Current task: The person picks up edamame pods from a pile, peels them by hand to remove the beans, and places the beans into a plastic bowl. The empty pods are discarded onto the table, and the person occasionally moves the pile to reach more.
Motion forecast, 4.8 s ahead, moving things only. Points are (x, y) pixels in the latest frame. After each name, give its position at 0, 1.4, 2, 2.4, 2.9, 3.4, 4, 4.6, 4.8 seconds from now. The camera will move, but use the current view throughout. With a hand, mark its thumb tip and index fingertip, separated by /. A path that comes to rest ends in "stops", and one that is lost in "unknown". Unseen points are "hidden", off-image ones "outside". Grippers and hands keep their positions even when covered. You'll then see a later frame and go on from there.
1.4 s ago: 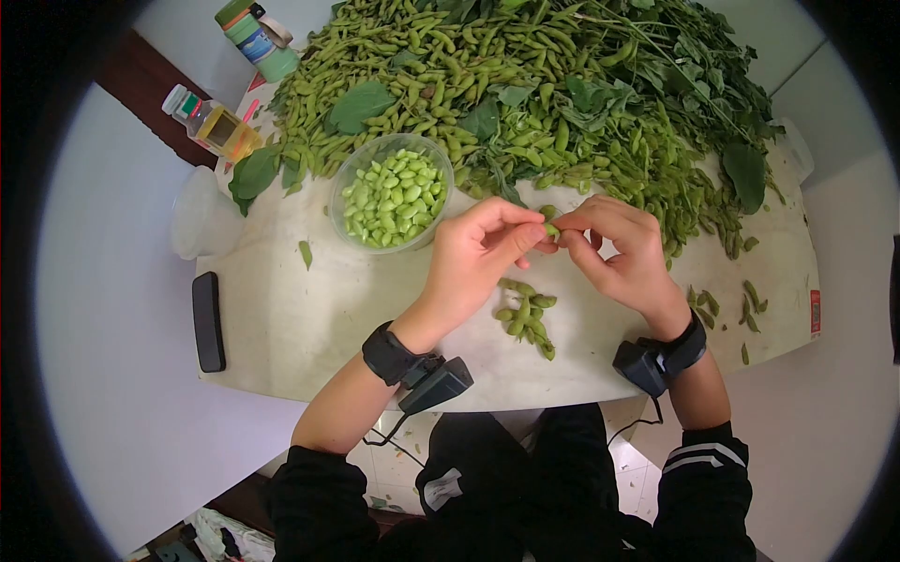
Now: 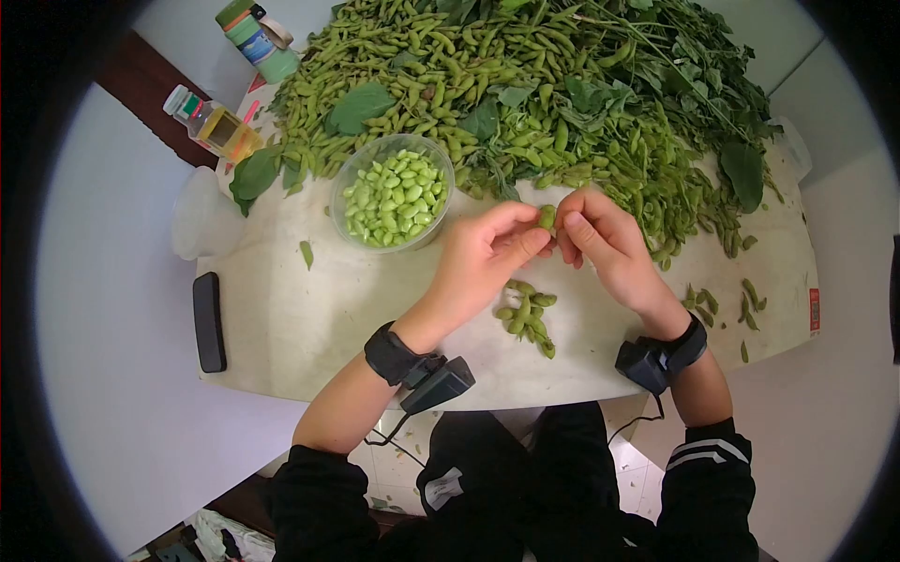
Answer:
green edamame pod: (547, 219) (556, 234) (551, 224) (553, 229) (559, 244) (557, 244) (552, 247) (556, 234) (549, 236)
left hand: (542, 235)/(541, 222) (554, 245)/(561, 251) (549, 241)/(555, 241) (551, 243)/(559, 244) (554, 256)/(559, 265) (551, 247)/(558, 265) (546, 234)/(551, 266) (548, 231)/(556, 243) (538, 221)/(543, 242)
right hand: (566, 218)/(564, 228) (561, 239)/(577, 232) (558, 237)/(566, 209) (558, 240)/(566, 222) (565, 252)/(573, 239) (563, 252)/(575, 241) (555, 250)/(572, 239) (565, 231)/(568, 221) (567, 230)/(561, 227)

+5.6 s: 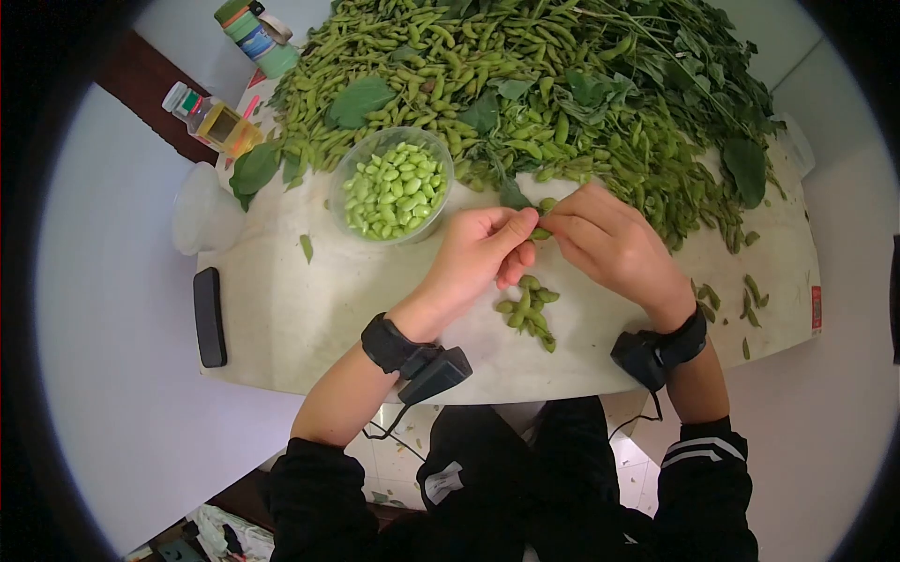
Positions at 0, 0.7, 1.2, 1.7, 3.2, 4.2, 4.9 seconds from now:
left hand: (533, 211)/(529, 245) (550, 247)/(556, 241) (539, 228)/(541, 230) (545, 240)/(535, 237) (544, 251)/(545, 251) (549, 242)/(545, 248) (549, 240)/(554, 250)
right hand: (566, 243)/(559, 226) (568, 242)/(570, 230) (565, 230)/(557, 222) (558, 242)/(556, 233) (568, 246)/(565, 242) (550, 239)/(564, 225) (558, 214)/(564, 223)

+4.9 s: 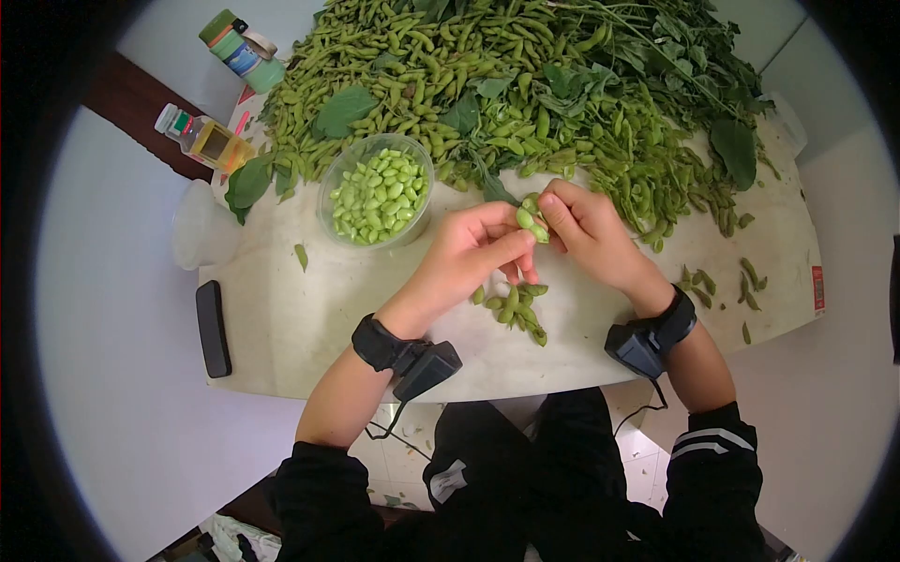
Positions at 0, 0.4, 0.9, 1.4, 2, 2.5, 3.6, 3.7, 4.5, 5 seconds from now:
green edamame pod: (532, 223) (527, 211) (526, 224) (529, 229) (531, 234) (539, 233) (521, 213) (518, 211) (524, 217) (522, 209)
left hand: (529, 234)/(536, 243) (522, 223)/(525, 238) (526, 240)/(525, 257) (524, 250)/(521, 256) (529, 247)/(526, 253) (536, 253)/(532, 256) (519, 224)/(527, 237) (515, 221)/(524, 236) (524, 231)/(525, 250) (522, 224)/(522, 217)
right hand: (540, 208)/(547, 216) (538, 230)/(523, 196) (545, 236)/(527, 210) (539, 245)/(532, 219) (535, 228)/(532, 214) (564, 183)/(548, 202) (541, 207)/(543, 211) (552, 195)/(549, 201) (541, 227)/(542, 234) (578, 176)/(567, 208)

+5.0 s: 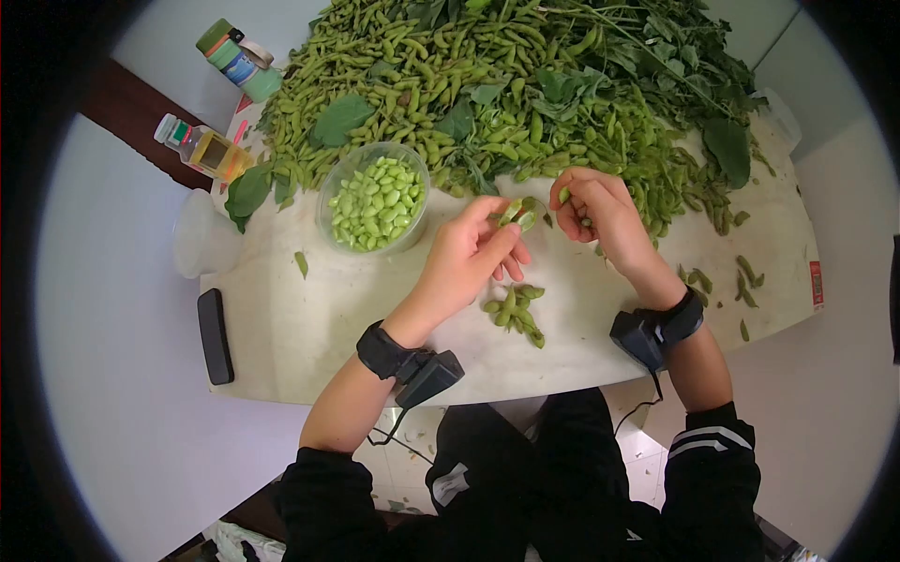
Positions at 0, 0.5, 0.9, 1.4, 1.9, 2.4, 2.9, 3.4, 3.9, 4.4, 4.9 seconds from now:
green edamame pod: (508, 306) (508, 306) (508, 306) (508, 306) (508, 306) (507, 265) (525, 227) (521, 229) (524, 239) (518, 237) (513, 221)
left hand: (516, 228)/(517, 221) (526, 242)/(516, 214) (516, 229)/(516, 215) (499, 211)/(508, 213) (501, 216)/(508, 219) (507, 219)/(512, 226) (519, 236)/(515, 237) (522, 240)/(521, 225) (519, 231)/(523, 228) (507, 220)/(511, 238) (499, 203)/(510, 238)
right hand: (570, 179)/(560, 211) (534, 207)/(538, 226) (628, 144)/(597, 148) (518, 285)/(508, 272) (520, 280)/(515, 270) (529, 256)/(530, 252) (537, 227)/(546, 243) (536, 219)/(535, 252) (530, 248)/(528, 274) (519, 259)/(526, 275) (521, 238)/(532, 248)

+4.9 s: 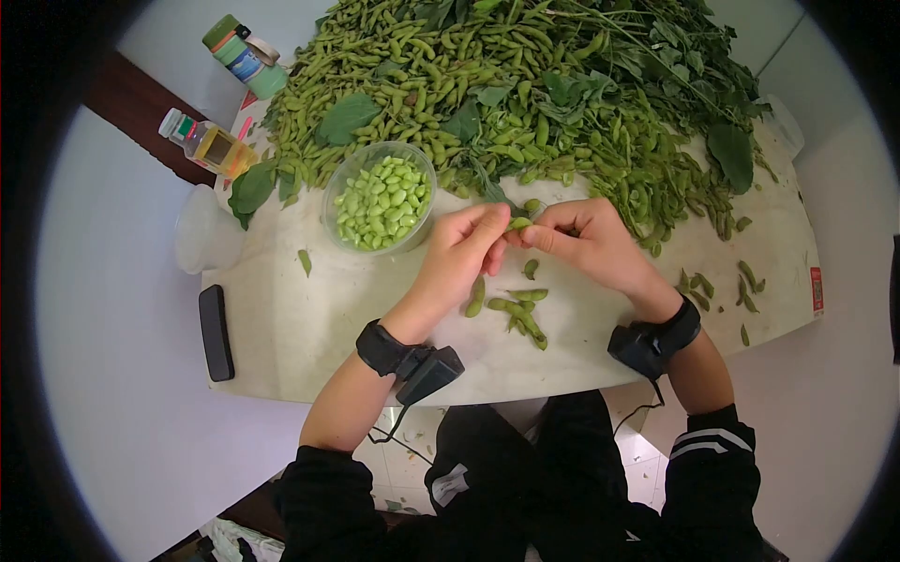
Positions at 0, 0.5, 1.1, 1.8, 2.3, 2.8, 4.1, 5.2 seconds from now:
green edamame pod: (519, 223) (524, 213) (527, 224) (559, 195) (529, 217) (525, 235) (534, 240) (530, 248)
left hand: (505, 205)/(515, 240) (520, 222)/(521, 246) (518, 222)/(520, 244) (518, 223)/(525, 234) (516, 221)/(528, 253) (509, 220)/(505, 260) (522, 237)/(515, 246) (517, 232)/(509, 251)
right hand: (527, 240)/(536, 250) (536, 226)/(539, 204) (527, 243)/(532, 213) (577, 171)/(549, 192) (549, 204)/(517, 211) (533, 241)/(532, 228) (557, 240)/(547, 238) (546, 249)/(548, 248)

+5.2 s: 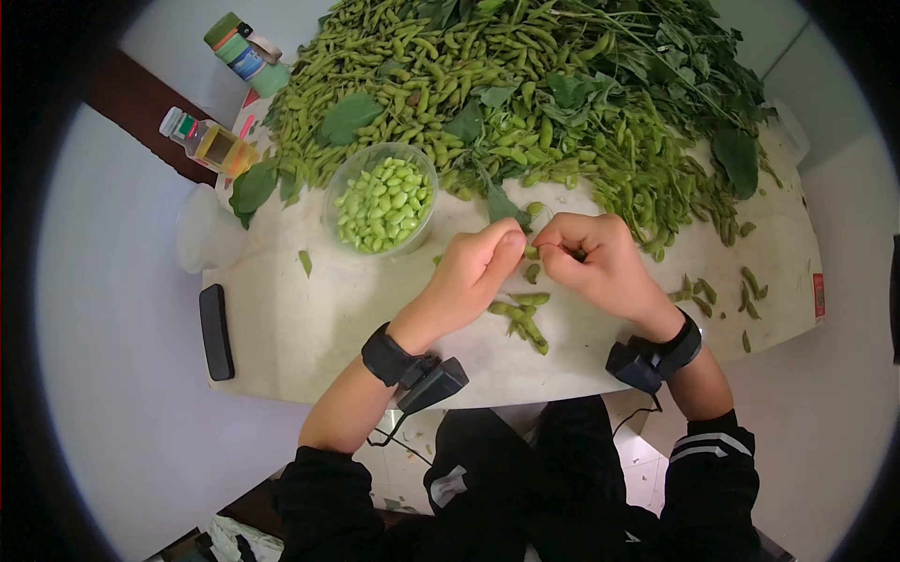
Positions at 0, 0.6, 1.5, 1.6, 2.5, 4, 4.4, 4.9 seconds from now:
green edamame pod: (532, 253) (531, 234) (520, 228) (522, 240) (524, 232) (508, 240) (519, 236) (513, 235)
left hand: (519, 236)/(511, 256) (532, 239)/(522, 248) (528, 242)/(524, 237) (531, 255)/(523, 254) (514, 244)/(506, 251) (510, 256)/(519, 197) (516, 248)/(521, 203) (513, 246)/(516, 207)
right hand: (548, 255)/(550, 254) (544, 244)/(551, 239) (537, 230)/(546, 237) (533, 237)/(545, 243) (531, 262)/(549, 249) (667, 149)/(644, 132) (535, 235)/(547, 246) (623, 155)/(609, 142)

